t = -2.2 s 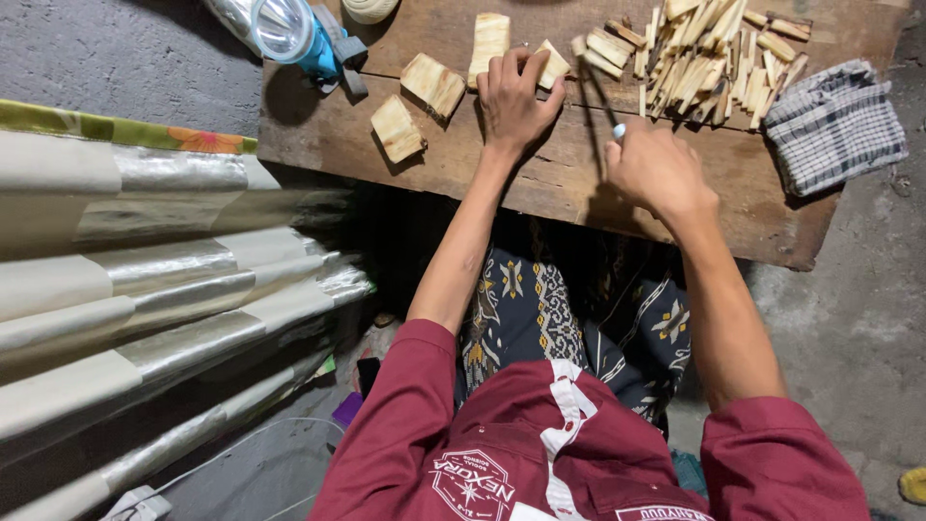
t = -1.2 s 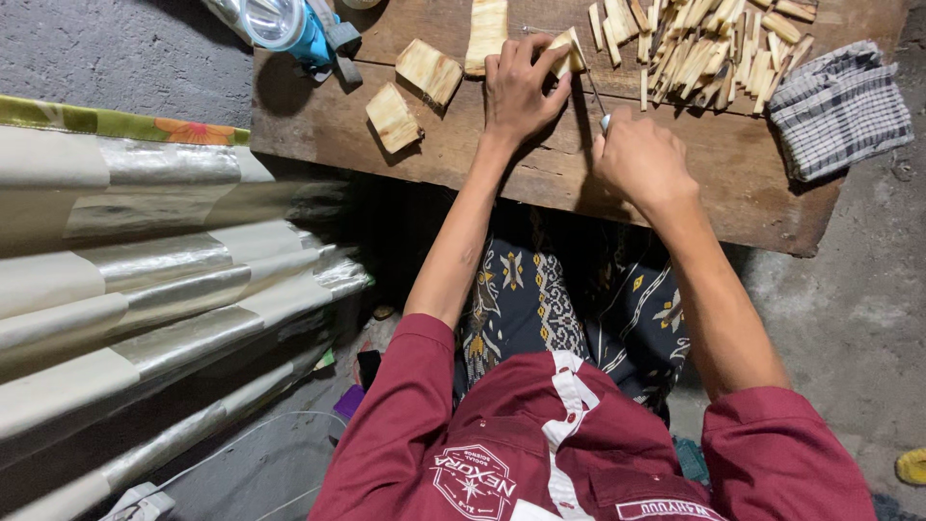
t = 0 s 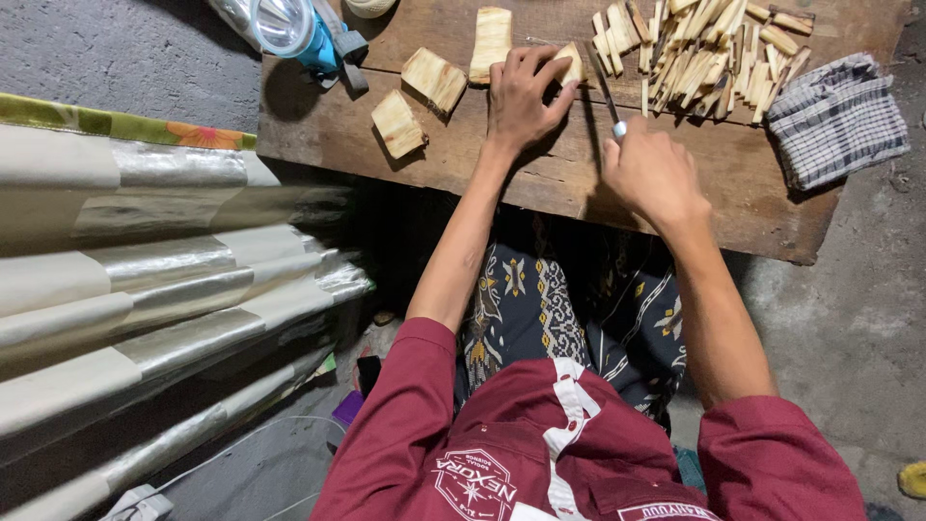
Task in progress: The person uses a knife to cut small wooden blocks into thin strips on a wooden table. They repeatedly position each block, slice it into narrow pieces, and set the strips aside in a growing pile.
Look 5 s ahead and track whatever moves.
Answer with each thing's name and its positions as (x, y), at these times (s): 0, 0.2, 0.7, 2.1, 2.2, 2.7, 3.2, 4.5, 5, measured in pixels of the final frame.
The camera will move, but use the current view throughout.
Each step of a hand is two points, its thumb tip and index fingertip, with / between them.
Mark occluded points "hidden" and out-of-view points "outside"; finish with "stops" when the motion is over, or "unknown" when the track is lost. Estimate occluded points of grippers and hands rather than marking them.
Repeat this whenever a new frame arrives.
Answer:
knife with light blue handle: (615, 119) (600, 102) (596, 98) (604, 113) (596, 105) (590, 99) (600, 136) (592, 116) (600, 140)
right hand: (610, 143)/(635, 141) (596, 122)/(619, 118) (592, 122)/(615, 116) (601, 133)/(626, 130) (594, 123)/(617, 119) (588, 119)/(612, 112) (601, 159)/(622, 152) (588, 138)/(613, 129) (601, 163)/(624, 155)

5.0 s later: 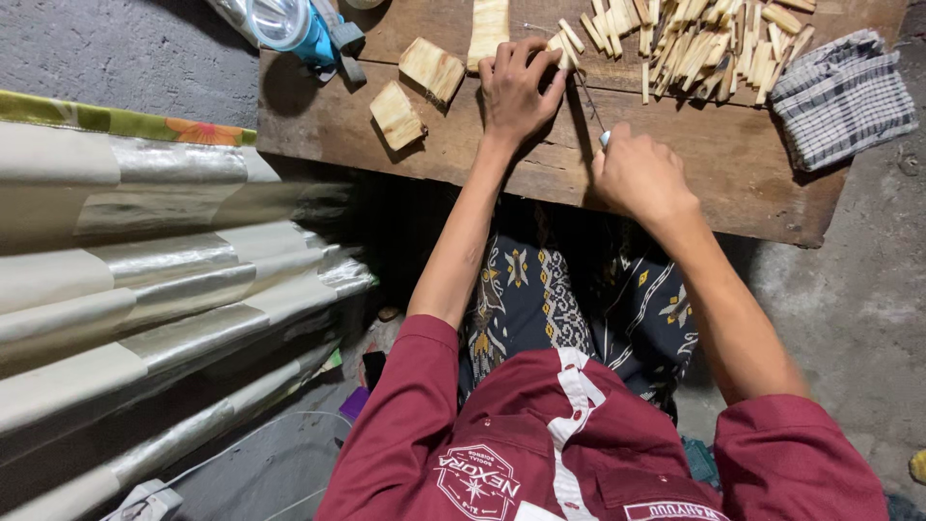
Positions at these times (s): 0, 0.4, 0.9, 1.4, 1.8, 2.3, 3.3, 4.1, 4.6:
knife with light blue handle: (600, 127) (613, 133) (593, 105) (587, 101) (589, 113) (615, 144) (585, 102) (592, 126) (633, 141)
right hand: (601, 151)/(625, 143) (615, 158)/(637, 152) (590, 127)/(614, 119) (584, 123)/(609, 112) (587, 138)/(611, 127) (615, 167)/(639, 159) (586, 124)/(608, 114) (591, 144)/(617, 138) (632, 165)/(655, 159)

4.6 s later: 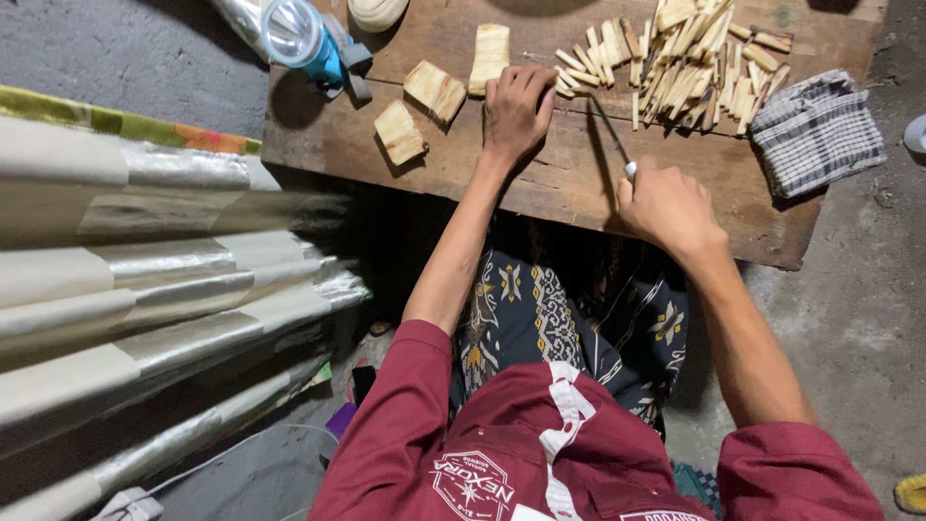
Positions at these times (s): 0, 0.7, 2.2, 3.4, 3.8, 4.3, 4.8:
knife with light blue handle: (625, 159) (591, 147) (609, 115) (608, 131) (634, 158) (596, 101) (604, 130)
long pale wooden block: (489, 56) (500, 52) (560, 78) stops
left hand: (551, 94)/(552, 73) (527, 59)/(493, 27) (568, 98)/(570, 78) (568, 93)/(565, 71) stops
right hand: (624, 181)/(646, 176) (590, 165)/(606, 163) (604, 133)/(627, 133) (609, 150)/(630, 148) (634, 176)/(658, 173) (598, 123)/(614, 143) (604, 151)/(625, 146)

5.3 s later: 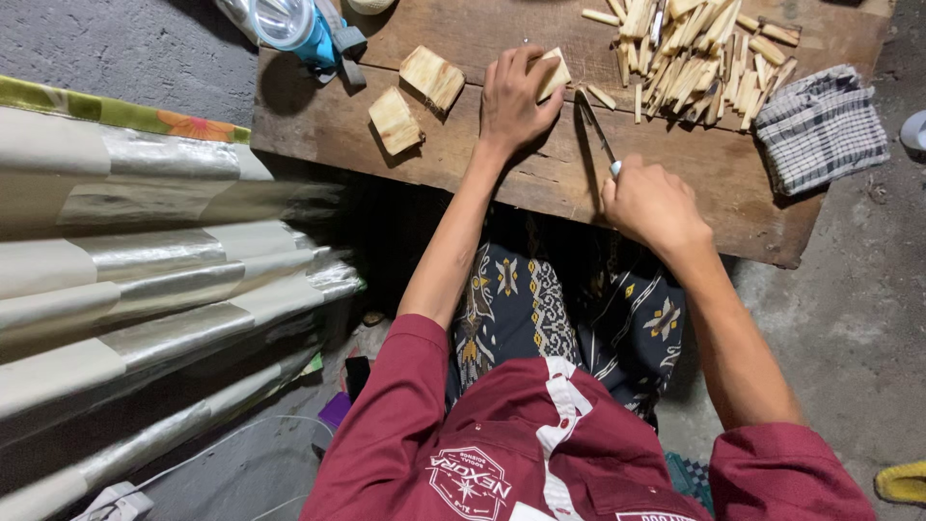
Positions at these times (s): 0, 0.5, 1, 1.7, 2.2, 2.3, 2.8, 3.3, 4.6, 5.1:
knife with light blue handle: (612, 159) (591, 99) (591, 117) (615, 168) (582, 100) (582, 101) (592, 132) (609, 170) (591, 145) (598, 149)
right hand: (610, 179)/(633, 179) (587, 119)/(612, 121) (591, 137)/(612, 136) (612, 185)/(636, 183) (581, 121)/(605, 119) (579, 121)/(604, 119) (591, 152)/(612, 150) (608, 189)/(630, 185) (587, 165)/(611, 162) (600, 169)/(620, 167)

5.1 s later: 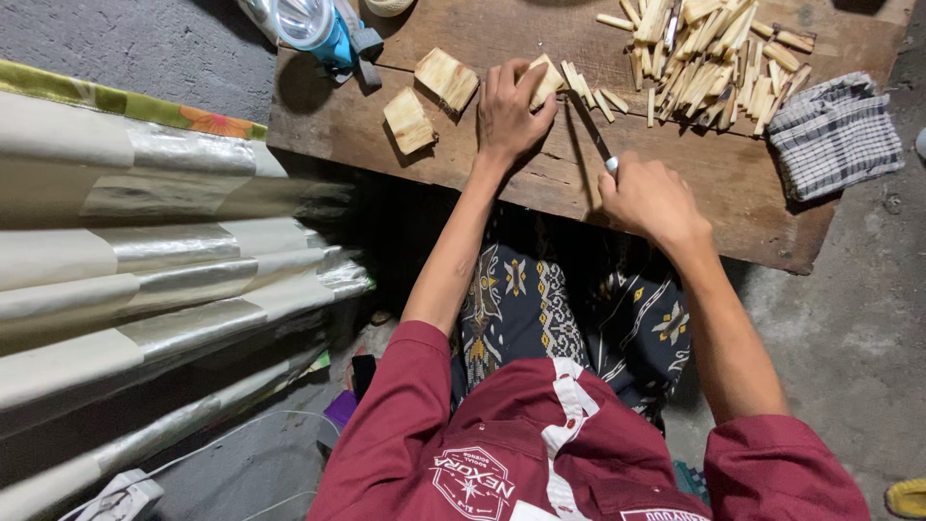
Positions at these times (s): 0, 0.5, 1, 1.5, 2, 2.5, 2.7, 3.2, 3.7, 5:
knife with light blue handle: (606, 155) (611, 113) (598, 104) (610, 137) (623, 132) (597, 99) (605, 121) (617, 138) (593, 96) (593, 100)
long pale wooden block: (543, 81) (570, 75) (563, 80) (563, 77) (567, 79) (561, 80) stops
left hand: (551, 95)/(542, 68) (576, 99)/(568, 71) (572, 99)/(565, 74) (572, 97)/(562, 75) (567, 99)/(563, 74) (568, 98)/(561, 75) (568, 97)/(561, 73) (566, 97)/(557, 68) stops
right hand: (607, 175)/(628, 173) (608, 139)/(624, 146) (592, 125)/(616, 123) (609, 158)/(630, 156) (625, 153)/(644, 156) (599, 120)/(617, 124) (608, 144)/(626, 147) (620, 158)/(638, 161) (593, 115)/(615, 120) (597, 119)/(615, 132)

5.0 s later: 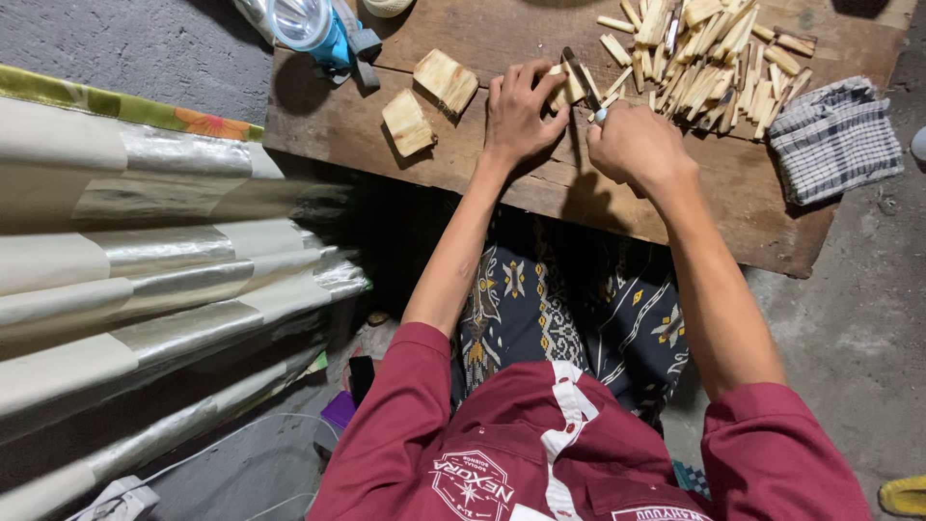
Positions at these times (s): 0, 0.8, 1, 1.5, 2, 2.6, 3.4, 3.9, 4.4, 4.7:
knife with light blue handle: (596, 109) (611, 164) (621, 172) (644, 137) (600, 114) (602, 132) (605, 122) (597, 119) (615, 162) (619, 149)
right hand: (600, 128)/(618, 140) (608, 184)/(629, 183) (620, 193)/(640, 190) (635, 160)/(658, 160) (596, 135)/(621, 131) (605, 151)/(624, 150) (606, 143)/(627, 143) (596, 137)/(619, 134) (613, 184)/(636, 183) (620, 173)/(642, 171)

